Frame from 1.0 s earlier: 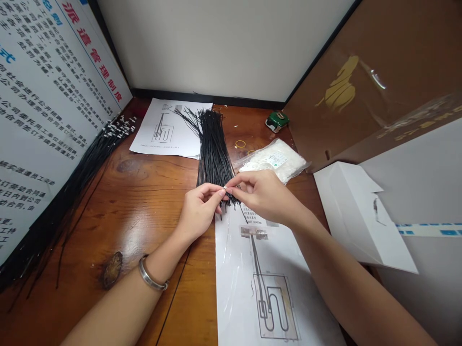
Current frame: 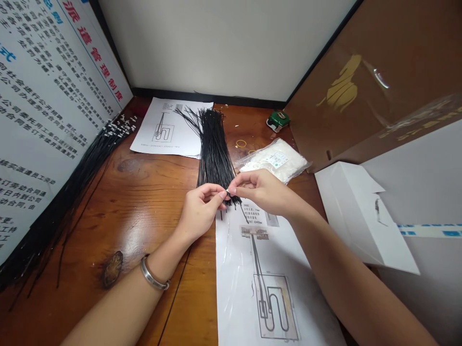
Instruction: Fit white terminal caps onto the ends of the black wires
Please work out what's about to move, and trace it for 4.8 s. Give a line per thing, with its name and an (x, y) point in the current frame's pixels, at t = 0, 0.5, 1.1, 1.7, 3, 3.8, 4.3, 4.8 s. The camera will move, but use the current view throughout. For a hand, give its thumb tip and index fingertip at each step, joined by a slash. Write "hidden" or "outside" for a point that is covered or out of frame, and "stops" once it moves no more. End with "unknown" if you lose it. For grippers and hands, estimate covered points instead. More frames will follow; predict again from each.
thin black wire: (185, 264) (185, 264) (185, 265) (185, 264) (190, 260) (203, 252) (207, 253) (140, 246)
left hand: (227, 193)/(226, 194) (228, 191)/(225, 194) (229, 192)/(226, 195) (231, 194)/(228, 197) (228, 187)/(224, 191) (231, 190)/(227, 195) (230, 189)/(228, 188) (144, 157)/(146, 152)
right hand: (229, 191)/(229, 195) (228, 190)/(227, 194) (229, 190)/(230, 195) (230, 191)/(234, 198) (230, 188)/(229, 191) (237, 191)/(229, 192) (252, 197)/(256, 207) (246, 208)/(248, 212)

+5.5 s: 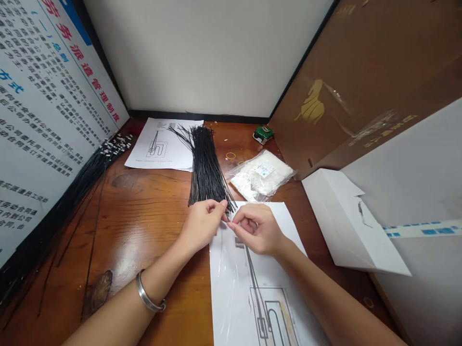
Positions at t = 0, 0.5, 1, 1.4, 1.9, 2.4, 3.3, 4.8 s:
thin black wire: hidden (222, 242) (273, 236) (249, 242) (221, 253) (209, 244) (216, 234) (205, 263)
left hand: (229, 202)/(229, 219) (229, 220)/(222, 233) (107, 177)/(109, 188) (103, 164)/(106, 173) (223, 193)/(226, 217) (224, 210)/(217, 219) (231, 219)/(223, 237) (221, 197)/(215, 216)
right hand: (230, 222)/(238, 232) (231, 217)/(220, 216) (246, 205)/(242, 203) (246, 217)/(239, 211) (221, 245)/(214, 238) (234, 205)/(230, 198) (229, 204)/(222, 206) (256, 186)/(251, 181)

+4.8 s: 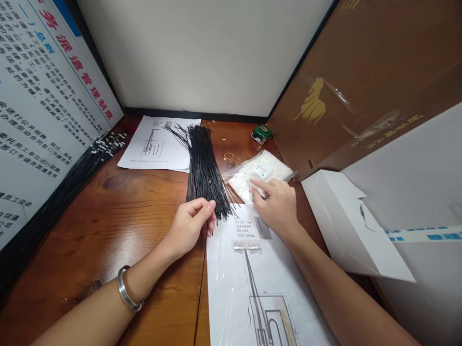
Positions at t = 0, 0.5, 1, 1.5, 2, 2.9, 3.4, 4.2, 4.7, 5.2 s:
thin black wire: (201, 274) (200, 275) (199, 274) (195, 275) (194, 273) (192, 273) (195, 273) (206, 275) (200, 274) (199, 278)
small white terminal cap: hidden hidden (250, 186) (231, 196) (221, 202) (222, 205) (219, 203) (221, 202) (221, 205) (227, 202)
left hand: (218, 201)/(213, 222) (217, 201)/(220, 212) (217, 202)/(221, 212) (219, 205)/(220, 218) (222, 210)/(225, 212) (222, 208)/(222, 216) (223, 208)/(223, 216) (223, 210)/(223, 211) (224, 211)/(223, 215) (226, 216)/(226, 222)
right hand: (255, 189)/(250, 183) (252, 189)/(248, 187) (253, 188)/(250, 189) (234, 198)/(230, 199) (228, 204)/(224, 203) (230, 209)/(224, 210) (229, 209)/(219, 205) (228, 206)/(225, 203) (226, 209)/(221, 210) (232, 202)/(228, 205)

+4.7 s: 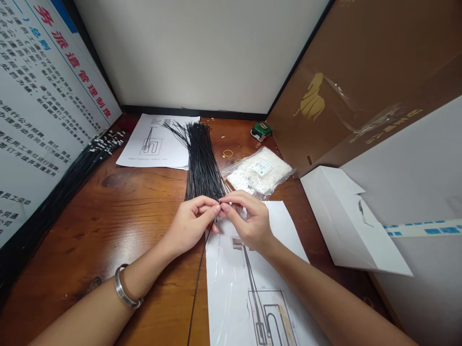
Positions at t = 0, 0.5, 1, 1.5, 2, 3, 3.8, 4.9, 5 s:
thin black wire: (199, 270) (198, 274) (200, 272) (201, 272) (191, 269) (179, 269) stops

